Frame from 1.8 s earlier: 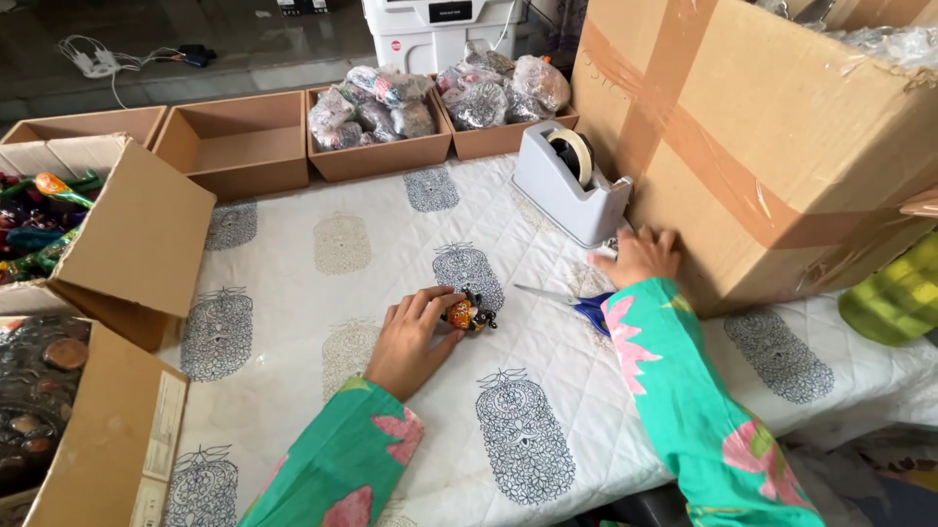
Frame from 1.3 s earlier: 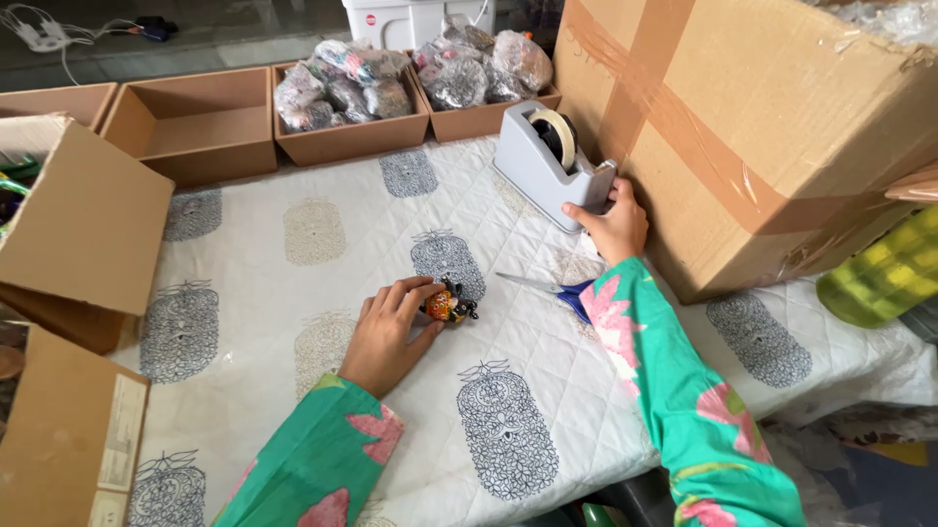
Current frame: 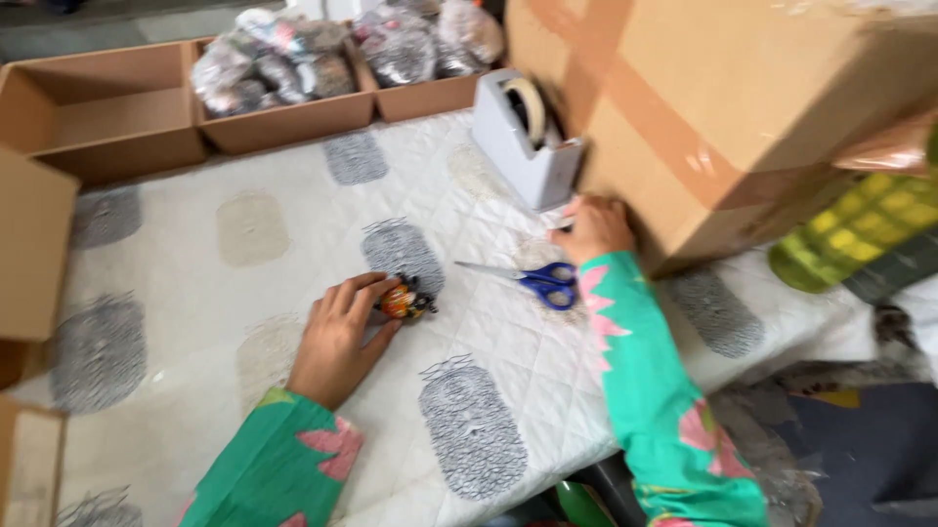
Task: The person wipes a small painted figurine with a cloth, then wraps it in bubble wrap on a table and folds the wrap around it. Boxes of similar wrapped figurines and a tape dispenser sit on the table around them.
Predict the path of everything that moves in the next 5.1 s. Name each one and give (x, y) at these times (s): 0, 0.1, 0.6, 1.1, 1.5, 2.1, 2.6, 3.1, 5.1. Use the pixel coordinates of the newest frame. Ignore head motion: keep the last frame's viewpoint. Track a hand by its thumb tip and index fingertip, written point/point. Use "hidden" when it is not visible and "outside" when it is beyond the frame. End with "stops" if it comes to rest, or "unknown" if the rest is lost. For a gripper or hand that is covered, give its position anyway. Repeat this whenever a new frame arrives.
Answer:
small off-white cloth: (563, 224) (555, 223) (602, 231) stops
black and orange painted figurine: (402, 302) (410, 298) (404, 301) (392, 295) (388, 304) (426, 294) (403, 295) stops
left hand: (394, 326)/(392, 281) (394, 326)/(393, 281) (387, 330)/(377, 282) (373, 326)/(360, 292) (370, 331)/(354, 297) (395, 323)/(383, 290) (376, 328)/(362, 297) (368, 332)/(354, 301) unknown
right hand: (548, 229)/(573, 207) (551, 225)/(563, 212) (569, 266)/(575, 251) (773, 390)/(779, 385) (701, 440)/(700, 431) (701, 441)/(703, 426) (716, 437)/(713, 427) (700, 449)/(695, 434) (668, 441)/(669, 433)

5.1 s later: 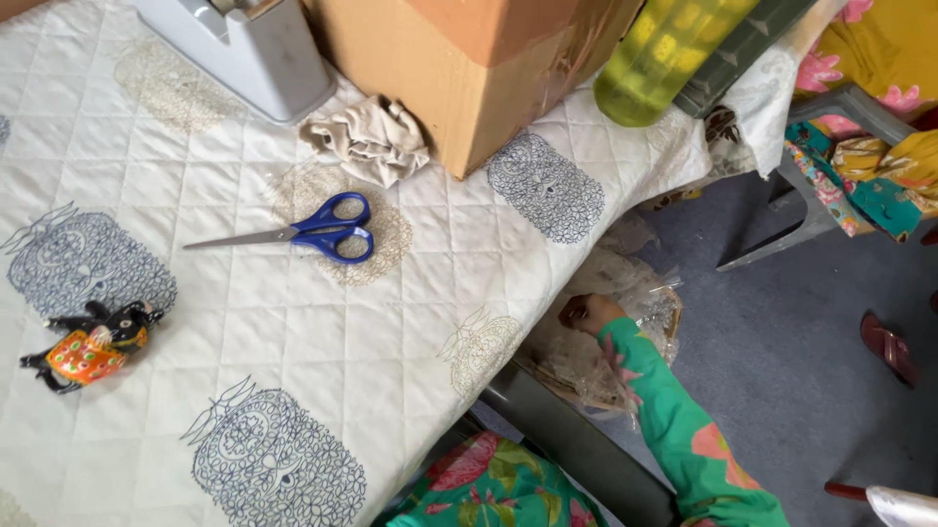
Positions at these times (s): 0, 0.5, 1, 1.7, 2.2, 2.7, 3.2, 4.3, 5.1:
clear bubble wrap sheet: hidden hidden (634, 286) (377, 317) (299, 299) (274, 302) (257, 299) outside outside
right hand: (564, 324)/(563, 314) (535, 315)/(537, 298) (633, 252)/(631, 233) (431, 295)/(419, 261) (599, 319)/(643, 265) unknown

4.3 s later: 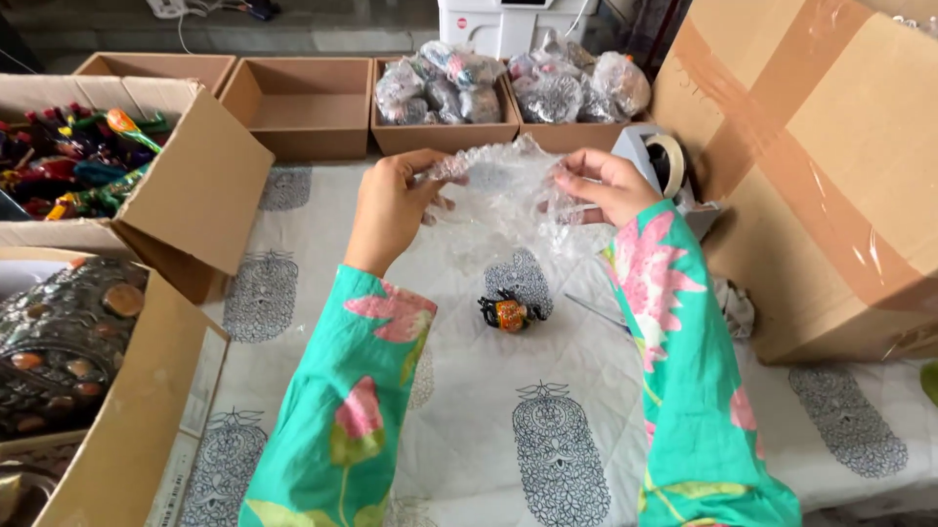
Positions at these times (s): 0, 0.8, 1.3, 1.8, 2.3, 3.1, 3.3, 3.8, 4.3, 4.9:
clear bubble wrap sheet: (501, 198) (487, 210) (525, 237) (520, 242) (500, 222) (510, 250) (513, 221) (564, 281) (505, 271) (502, 274)
left hand: (446, 179)/(458, 168) (419, 166)/(436, 175) (451, 168)/(408, 141) (471, 203)/(467, 190) (387, 167)/(386, 165) (427, 172)/(425, 172) (398, 165)/(397, 162) (423, 213)/(410, 188) (468, 218)/(452, 213) (439, 178)/(445, 197)
right hand: (563, 181)/(557, 177) (537, 209)/(549, 180) (553, 208)/(547, 194) (565, 191)/(562, 178) (603, 210)/(602, 202) (543, 217)/(540, 207) (584, 183)/(581, 170) (589, 175)/(594, 163) (566, 209)/(565, 203) (576, 217)/(588, 205)

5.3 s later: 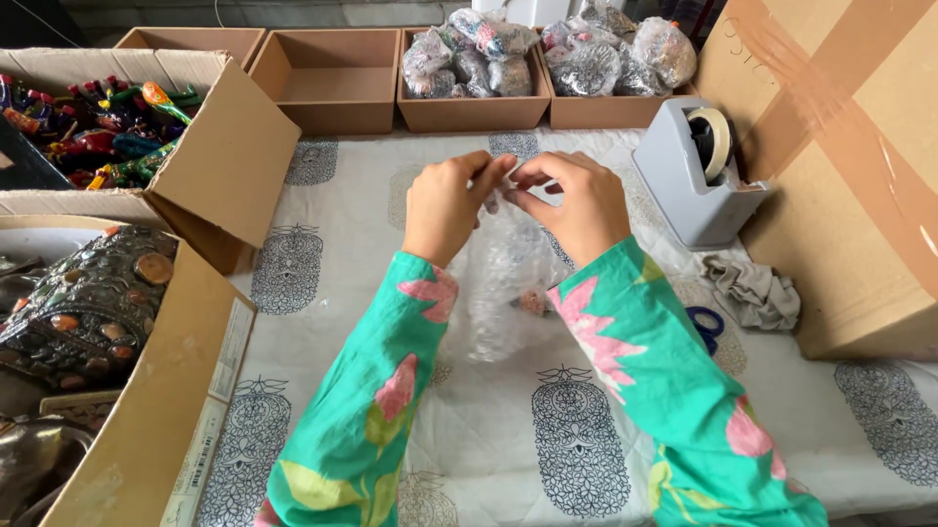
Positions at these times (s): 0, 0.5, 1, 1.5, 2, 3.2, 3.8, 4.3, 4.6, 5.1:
clear bubble wrap sheet: (506, 278) (518, 276) (526, 255) (529, 238) (535, 248) (463, 266) (502, 250) (495, 303) (550, 258) (528, 262)
left hand: (507, 161)/(491, 185) (526, 190)/(512, 197) (506, 156)/(497, 171) (488, 165)/(472, 153) (534, 173)/(518, 167) (427, 124)/(424, 135) (440, 126)/(441, 132) (478, 161)/(475, 152) (519, 207)/(504, 145) (457, 157)/(457, 158)
right hand: (512, 191)/(520, 178) (551, 166)/(550, 159) (575, 148)/(571, 143) (577, 147)/(574, 123) (563, 150)/(566, 142) (528, 205)/(546, 176) (578, 146)/(572, 135) (532, 200)/(520, 147) (564, 155)/(558, 145) (587, 198)/(578, 145)

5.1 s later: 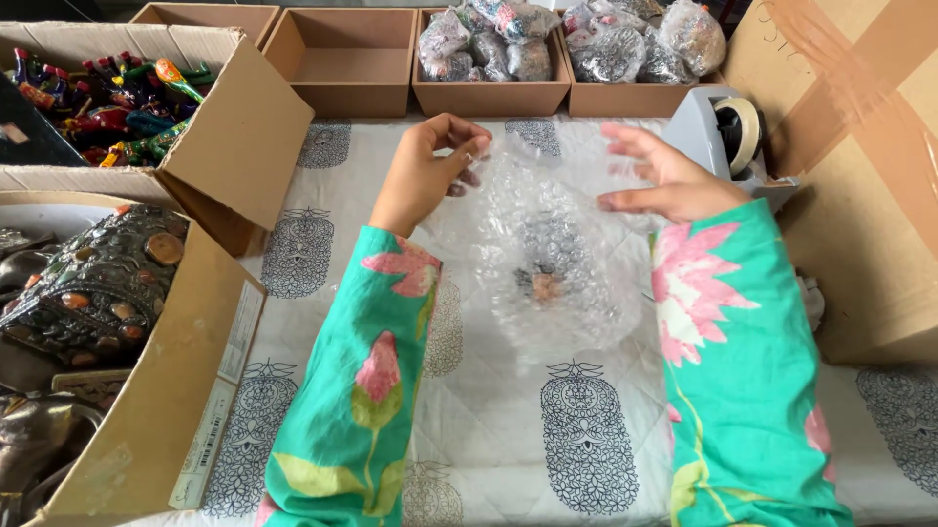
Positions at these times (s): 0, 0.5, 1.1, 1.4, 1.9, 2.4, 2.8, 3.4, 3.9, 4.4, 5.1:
clear bubble wrap sheet: (550, 252) (566, 319) (550, 275) (564, 276) (581, 288) (576, 292) (556, 296) (539, 298) (587, 310) (556, 295) (587, 325)
left hand: (482, 143)/(482, 143) (534, 174)/(532, 156) (506, 148)/(501, 153) (513, 158)/(504, 158) (546, 185)/(533, 159) (544, 177)/(531, 164) (517, 129)/(502, 124) (490, 129)/(480, 118) (518, 149)/(500, 137) (507, 171)/(503, 148) (543, 230)/(536, 200)
right hand: (614, 188)/(607, 134) (536, 208)/(521, 176) (582, 168)/(567, 139) (563, 165)/(557, 137) (560, 169)/(562, 159) (555, 160)/(556, 154) (535, 167)/(538, 166) (536, 161)/(539, 166) (562, 154)/(548, 150) (604, 178)/(593, 162) (562, 208)/(554, 197)

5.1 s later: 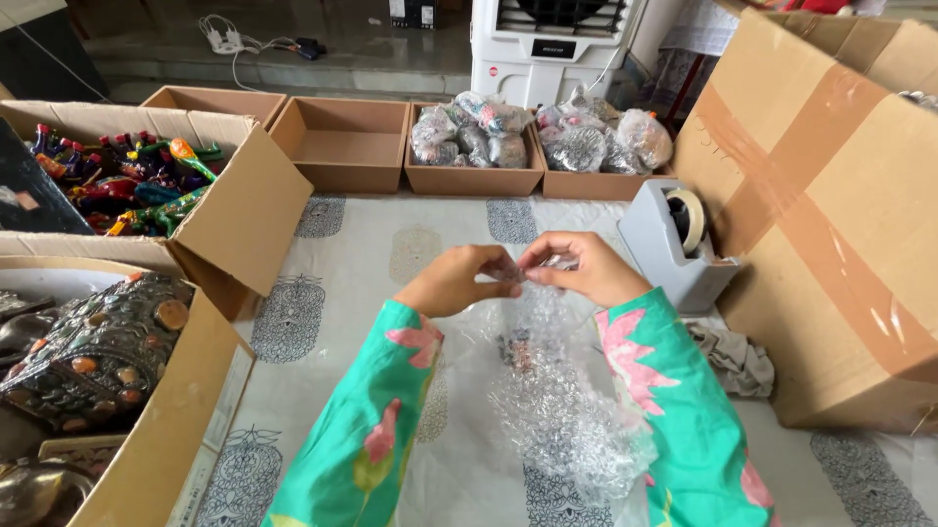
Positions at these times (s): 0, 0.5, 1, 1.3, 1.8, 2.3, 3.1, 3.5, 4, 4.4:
clear bubble wrap sheet: (557, 384) (564, 381) (582, 358) (558, 369) (554, 369) (530, 370) (569, 380) (569, 385) (559, 364) (567, 370)
left hand: (516, 297)/(509, 270) (490, 287)/(492, 260) (514, 271)/(513, 228) (511, 265)/(510, 221) (517, 272)/(528, 234) (504, 245)/(500, 247) (518, 246)/(510, 242) (527, 253)/(523, 249) (505, 228)/(507, 217) (501, 228)/(498, 216)
right hand: (532, 277)/(524, 268) (539, 277)/(539, 223) (538, 240)/(535, 239) (543, 230)/(539, 232) (552, 229)/(542, 221) (530, 247)/(523, 230) (543, 240)/(535, 237) (548, 227)/(541, 229) (554, 225)/(545, 220) (536, 235)/(530, 231)

